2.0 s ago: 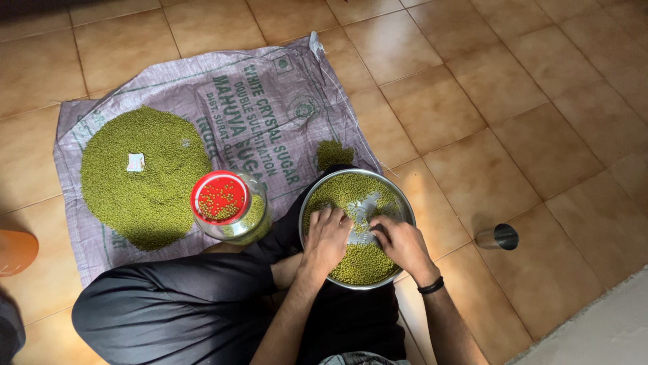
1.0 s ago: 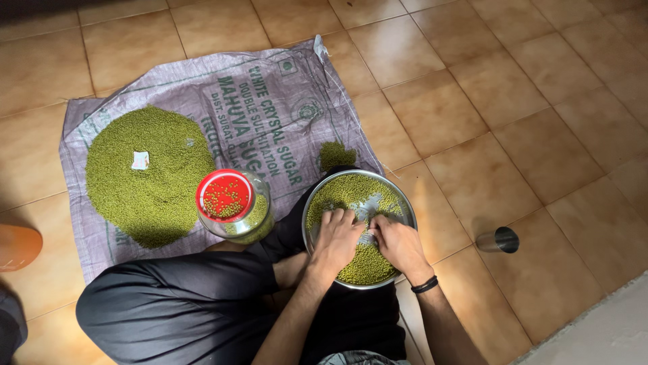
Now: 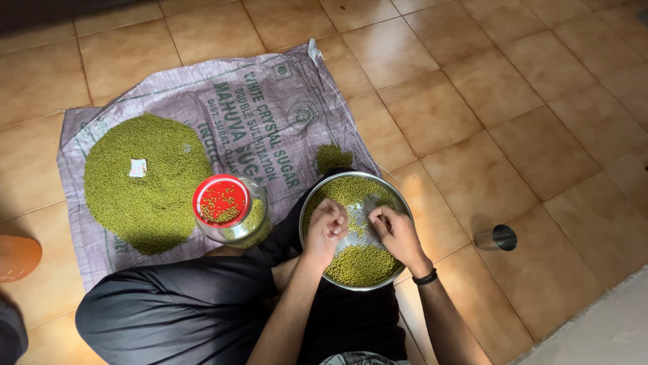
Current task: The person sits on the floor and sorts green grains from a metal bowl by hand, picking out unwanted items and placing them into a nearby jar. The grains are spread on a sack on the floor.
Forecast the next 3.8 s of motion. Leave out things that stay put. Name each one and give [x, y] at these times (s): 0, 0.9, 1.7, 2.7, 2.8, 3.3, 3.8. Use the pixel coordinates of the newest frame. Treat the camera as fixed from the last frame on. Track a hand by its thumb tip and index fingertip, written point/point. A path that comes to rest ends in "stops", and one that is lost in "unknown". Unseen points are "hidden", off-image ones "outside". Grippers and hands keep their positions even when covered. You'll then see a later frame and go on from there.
left hand: [336, 214]/[334, 212] [342, 214]/[342, 212] [341, 216]/[341, 214] [338, 209]/[339, 211] [333, 210]/[335, 211] [345, 223]/[345, 221] [343, 225]/[340, 223]
right hand: [376, 221]/[374, 218] [364, 223]/[363, 219] [355, 218]/[353, 214] [356, 220]/[355, 215] [359, 222]/[358, 219] [371, 222]/[368, 219] [355, 236]/[352, 229]

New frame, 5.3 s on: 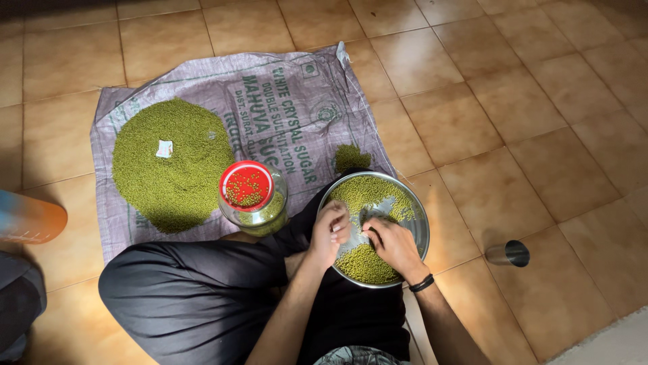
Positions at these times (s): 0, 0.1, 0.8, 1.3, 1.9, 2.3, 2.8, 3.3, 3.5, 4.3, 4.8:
left hand: [348, 217]/[349, 215] [347, 216]/[348, 217] [358, 235]/[356, 231] [343, 221]/[349, 221] [357, 229]/[357, 225] [359, 225]/[363, 229] [362, 217]/[372, 236] [376, 227]/[364, 232] [376, 222]/[362, 234] [371, 232]/[367, 231] [369, 226]/[365, 224]
right hand: [364, 232]/[366, 227] [364, 233]/[366, 228] [382, 226]/[379, 227] [371, 234]/[370, 230] [395, 228]/[393, 226] [406, 228]/[403, 224] [381, 226]/[374, 223] [387, 232]/[390, 224] [384, 231]/[384, 225] [379, 235]/[378, 227] [404, 228]/[402, 225]

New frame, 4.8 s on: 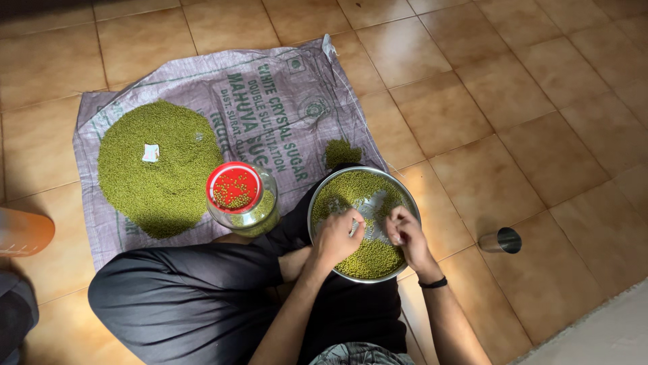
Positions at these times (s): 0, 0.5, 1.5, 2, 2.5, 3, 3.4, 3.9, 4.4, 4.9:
left hand: [362, 224]/[358, 223] [364, 228]/[364, 227] [354, 227]/[351, 228] [358, 229]/[354, 229] [361, 231]/[363, 229] [362, 223]/[366, 230] [360, 221]/[368, 234] [345, 215]/[359, 210] [351, 219]/[348, 218] [349, 222]/[351, 213]
right hand: [397, 225]/[395, 222] [377, 228]/[374, 221] [369, 231]/[370, 228] [373, 231]/[374, 231] [389, 229]/[385, 225] [387, 226]/[380, 228] [373, 227]/[369, 222] [374, 238]/[374, 232] [378, 235]/[378, 231] [390, 223]/[390, 224]

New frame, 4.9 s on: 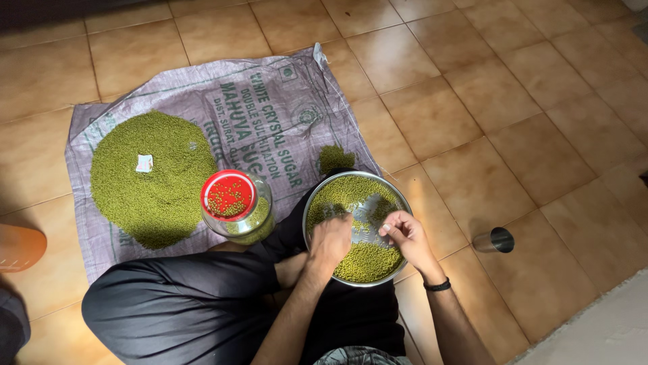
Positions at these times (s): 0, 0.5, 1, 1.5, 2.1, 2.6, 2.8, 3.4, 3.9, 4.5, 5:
left hand: [345, 225]/[347, 216] [359, 219]/[363, 231] [354, 217]/[350, 221] [360, 222]/[360, 218] [357, 212]/[360, 224] [335, 208]/[335, 220] [310, 215]/[309, 229] [300, 225]/[301, 235] stops
right hand: [386, 226]/[385, 226] [373, 227]/[371, 215] [383, 228]/[378, 221] [373, 225]/[372, 221] [381, 215]/[381, 215] [380, 228]/[376, 219] [370, 230]/[364, 221] [347, 227]/[337, 221] [345, 227]/[333, 219] [330, 241]/[321, 232] [316, 247]/[309, 239]

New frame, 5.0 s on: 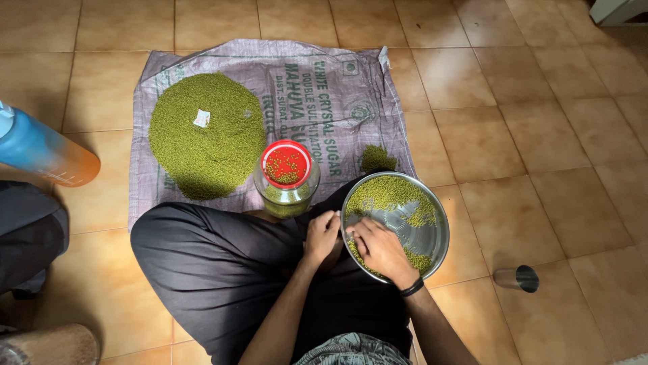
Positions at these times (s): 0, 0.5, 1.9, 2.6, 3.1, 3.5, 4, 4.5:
left hand: [337, 212]/[333, 221] [359, 223]/[374, 247] [286, 164]/[297, 145] [388, 220]/[393, 213] [392, 219]/[393, 210] [384, 214]/[384, 209] [381, 219]/[388, 210] [389, 220]/[391, 209]
right hand: [355, 237]/[351, 227] [389, 236]/[384, 221] [420, 242]/[430, 215] [426, 242]/[434, 228] [409, 223]/[411, 218] [402, 216]/[402, 213] [417, 226]/[422, 226] [428, 221]/[423, 219]

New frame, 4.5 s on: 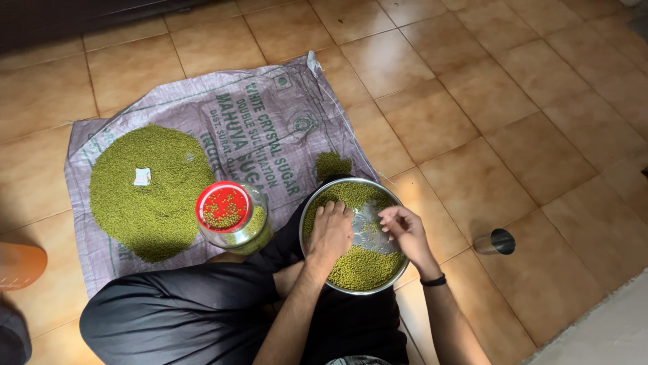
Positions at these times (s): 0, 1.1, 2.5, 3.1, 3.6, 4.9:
left hand: [347, 226]/[346, 214] [339, 216]/[343, 217] [369, 230]/[374, 226] [353, 215]/[354, 216] [364, 221]/[363, 219] [359, 211]/[364, 215]
right hand: [384, 216]/[379, 215] [387, 231]/[386, 228] [392, 232]/[390, 224] [402, 210]/[398, 214] [382, 223]/[381, 219] [391, 219]/[390, 210]

